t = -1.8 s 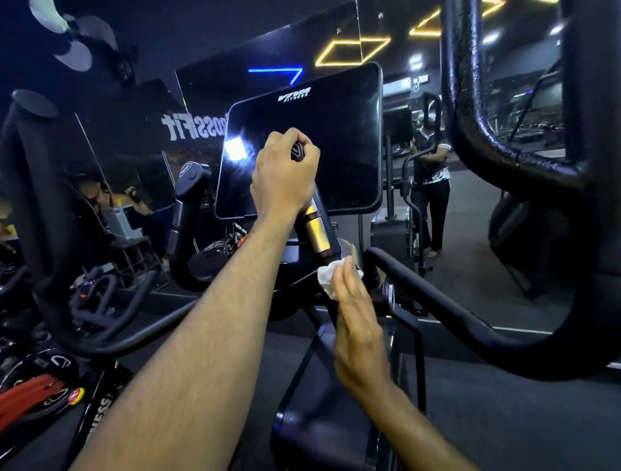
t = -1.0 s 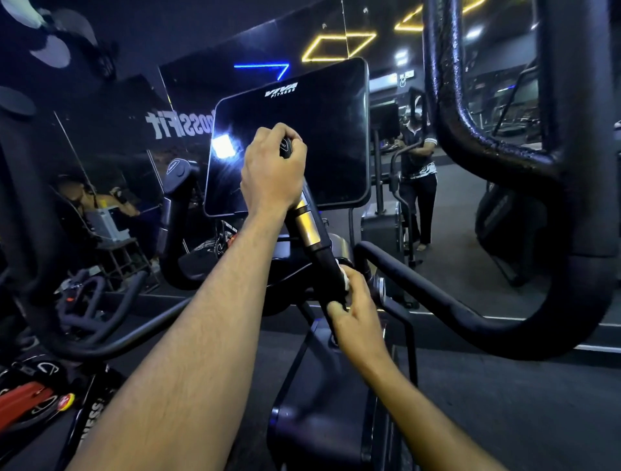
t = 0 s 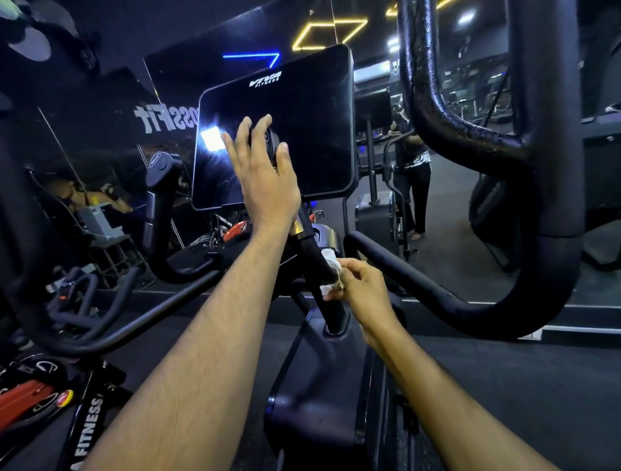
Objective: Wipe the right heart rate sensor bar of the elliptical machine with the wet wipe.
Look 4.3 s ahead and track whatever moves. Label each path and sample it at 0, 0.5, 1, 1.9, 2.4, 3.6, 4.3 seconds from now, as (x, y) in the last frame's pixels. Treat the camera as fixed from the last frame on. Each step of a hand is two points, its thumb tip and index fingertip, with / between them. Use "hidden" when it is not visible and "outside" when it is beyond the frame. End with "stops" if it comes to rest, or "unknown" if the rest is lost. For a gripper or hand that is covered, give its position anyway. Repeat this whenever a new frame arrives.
white wet wipe: (331, 271) (329, 255) (306, 251) (325, 242) (313, 233) (340, 270) hidden
left hand: (280, 147)/(269, 119) (280, 146)/(269, 118) (280, 149)/(268, 120) (280, 150)/(265, 120) (279, 151)/(266, 122) (265, 194)/(247, 163) (291, 357)/(289, 331)
right hand: (341, 271)/(328, 265) (346, 260)/(323, 263) (311, 231)/(308, 246) (337, 260)/(320, 271) (306, 198)/(288, 235) (343, 251)/(327, 242) (341, 300)/(315, 285)

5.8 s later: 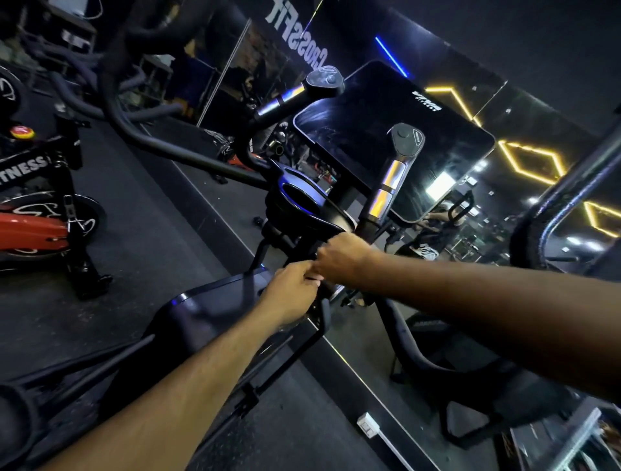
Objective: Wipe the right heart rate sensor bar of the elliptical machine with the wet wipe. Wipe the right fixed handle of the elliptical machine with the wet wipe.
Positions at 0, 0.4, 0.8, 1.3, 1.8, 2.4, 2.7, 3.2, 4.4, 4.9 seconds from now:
white wet wipe: hidden hidden hidden (343, 267) (364, 240) (361, 254) (358, 255) (380, 202) (344, 277) (507, 269)
left hand: (308, 282)/(323, 274) (289, 287)/(303, 276) (296, 301)/(312, 297) (296, 296)/(311, 290) (294, 282)/(310, 280) (292, 278)/(307, 277) (302, 284)/(310, 283) (308, 244)/(330, 232) (337, 282)/(353, 245) (495, 266)/(521, 251)
right hand: (323, 267)/(320, 268) (321, 248)/(322, 243) (321, 254)/(326, 245) (340, 258)/(333, 247) (371, 227)/(364, 232) (319, 259)/(322, 246) (321, 272)/(331, 270) (386, 213)/(384, 211) (340, 293)/(340, 291) (514, 285)/(524, 246)

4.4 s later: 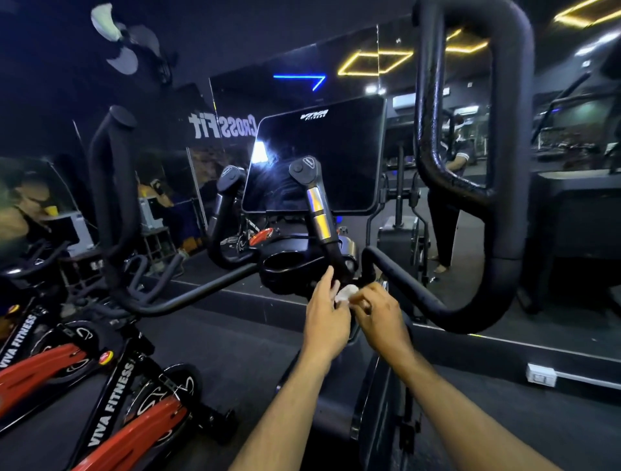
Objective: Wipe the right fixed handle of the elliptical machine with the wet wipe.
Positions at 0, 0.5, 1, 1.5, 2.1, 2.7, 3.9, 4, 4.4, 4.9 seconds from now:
white wet wipe: (346, 294) (412, 214) (470, 118) (464, 15) outside outside (503, 6) (517, 36) (504, 37) outside
left hand: (341, 304)/(332, 267) (407, 217)/(409, 196) (430, 115)/(434, 104) (446, 60)/(437, 75) (445, 68)/(436, 59) (455, 61)/(440, 55) (442, 67)/(433, 60) (444, 68)/(435, 61) (438, 71)/(430, 65) (438, 72)/(428, 65)
right hand: (356, 307)/(353, 306) (426, 221)/(405, 193) (475, 126)/(465, 98) (470, 8)/outside outside outside (517, 14)/(506, 13) (531, 41)/(517, 37) (518, 42)/(503, 44) outside

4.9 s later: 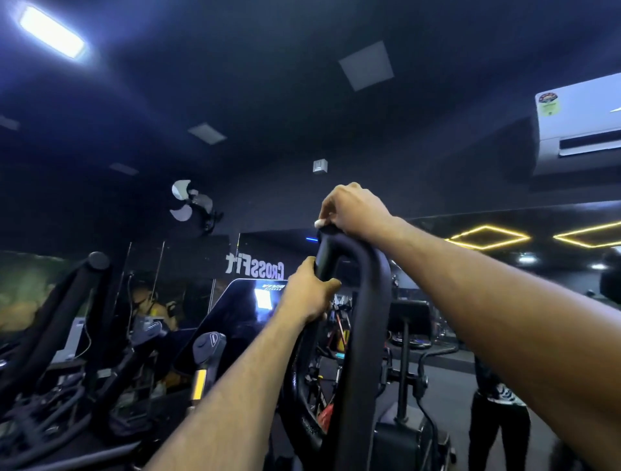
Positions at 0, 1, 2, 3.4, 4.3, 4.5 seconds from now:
white wet wipe: (320, 223) (318, 225) (335, 226) (310, 263) (325, 248) (318, 269)
left hand: (335, 283)/(327, 276) (335, 281)/(328, 274) (335, 280)/(327, 276) (285, 268)/(335, 299) (292, 288)/(329, 317) (291, 288)/(327, 314)
right hand: (318, 224)/(322, 222) (324, 219)/(324, 230) (345, 228)/(333, 226) (311, 251)/(318, 249) (334, 256)/(331, 253) (330, 272)/(324, 268)

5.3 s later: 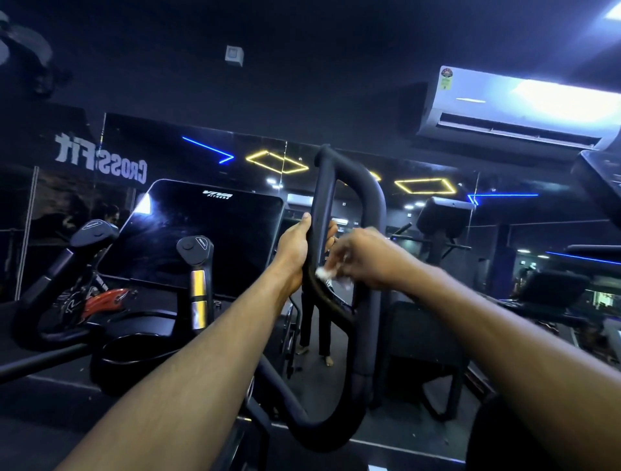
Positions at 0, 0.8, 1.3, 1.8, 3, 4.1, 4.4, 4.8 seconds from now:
white wet wipe: (323, 275) (315, 282) (324, 249) (340, 320) (313, 306) (343, 324) (340, 328) (329, 321)
left hand: (308, 217)/(331, 228) (281, 258)/(329, 260) (274, 280)/(332, 275) (273, 293)/(333, 282) (262, 300)/(325, 289) (283, 313)/(334, 305) (291, 315)/(352, 312) (292, 314)/(348, 313)
right hand: (335, 270)/(328, 268) (329, 285)/(315, 285) (332, 248)/(322, 244) (355, 318)/(346, 328) (329, 308)/(322, 316) (355, 314)/(341, 311) (361, 323)/(343, 320) (340, 324)/(330, 321)

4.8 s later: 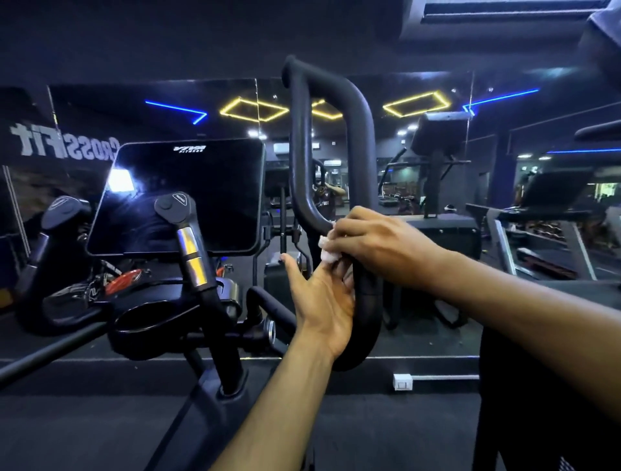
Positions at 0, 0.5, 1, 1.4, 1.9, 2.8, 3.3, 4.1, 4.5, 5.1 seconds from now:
white wet wipe: (329, 250) (306, 215) (297, 210) (292, 202) (284, 177) (287, 154) (285, 144) (284, 130) (285, 99) (285, 83)
left hand: (290, 251)/(349, 241) (261, 213)/(323, 207) (259, 194)/(327, 206) (259, 185)/(322, 192) (252, 177)/(318, 186) (253, 154)/(319, 167) (267, 160)/(321, 179) (284, 166)/(322, 178) (287, 164)/(323, 177) (321, 140)/(312, 144)
right hand: (341, 251)/(331, 250) (321, 207)/(312, 210) (316, 219)/(307, 222) (309, 208)/(304, 210) (280, 172)/(288, 177) (288, 147)/(297, 152) (279, 141)/(289, 143) (287, 121)/(290, 126) (291, 105)/(289, 109) (293, 77)/(292, 81)

